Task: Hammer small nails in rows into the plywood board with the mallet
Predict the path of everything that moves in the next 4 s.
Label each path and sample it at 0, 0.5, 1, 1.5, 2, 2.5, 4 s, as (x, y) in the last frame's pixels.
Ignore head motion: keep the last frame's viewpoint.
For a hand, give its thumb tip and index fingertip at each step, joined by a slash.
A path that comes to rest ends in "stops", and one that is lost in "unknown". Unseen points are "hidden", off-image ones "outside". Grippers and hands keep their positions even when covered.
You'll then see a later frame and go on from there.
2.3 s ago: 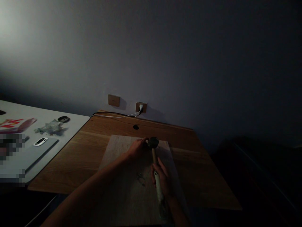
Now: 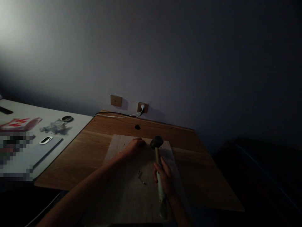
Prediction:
rubber mallet with pale handle: (159, 164) (152, 163) (152, 163) (162, 169) (166, 174) (166, 174) (167, 177)
left hand: (142, 147)/(145, 147) (142, 147)/(146, 140) (142, 147)/(146, 141) (143, 162)/(145, 159) (143, 179)/(144, 180) (136, 145)/(140, 144) (136, 146)/(140, 146)
right hand: (154, 162)/(154, 161) (147, 160)/(148, 156) (147, 161)/(148, 155) (157, 168)/(157, 166) (161, 171)/(162, 167) (160, 169)/(161, 170) (160, 169)/(161, 169)

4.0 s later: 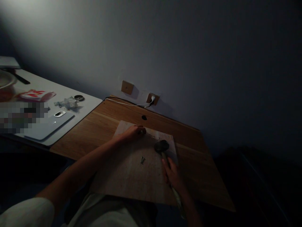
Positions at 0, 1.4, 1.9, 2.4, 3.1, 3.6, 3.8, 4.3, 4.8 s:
rubber mallet with pale handle: (168, 167) (154, 150) (160, 162) (161, 164) (160, 164) (161, 164) (160, 164) (155, 148) (151, 148)
small metal nail: hidden hidden hidden (146, 152) (140, 131) (140, 131) (139, 131) (140, 130) (139, 128)
left hand: (141, 134)/(145, 135) (143, 135)/(147, 129) (139, 157)/(140, 153) (140, 159)/(142, 160) (136, 132)/(139, 132) (137, 133)/(140, 134) (137, 133)/(140, 134) (137, 133)/(142, 131) (137, 134)/(142, 126)
right hand: (162, 159)/(162, 160) (149, 143)/(148, 142) (155, 157)/(155, 157) (156, 157)/(155, 158) (156, 157)/(155, 160) (156, 158)/(155, 160) (156, 158)/(156, 159) (148, 142)/(148, 145) (146, 142)/(145, 143)

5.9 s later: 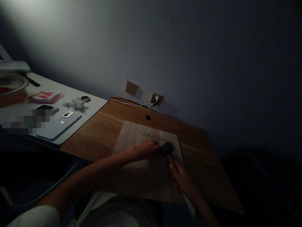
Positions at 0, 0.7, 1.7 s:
small metal nail: (156, 150) (140, 129) (140, 130)
left hand: (155, 150)/(155, 153) (139, 130)/(141, 132) (139, 131)/(141, 132)

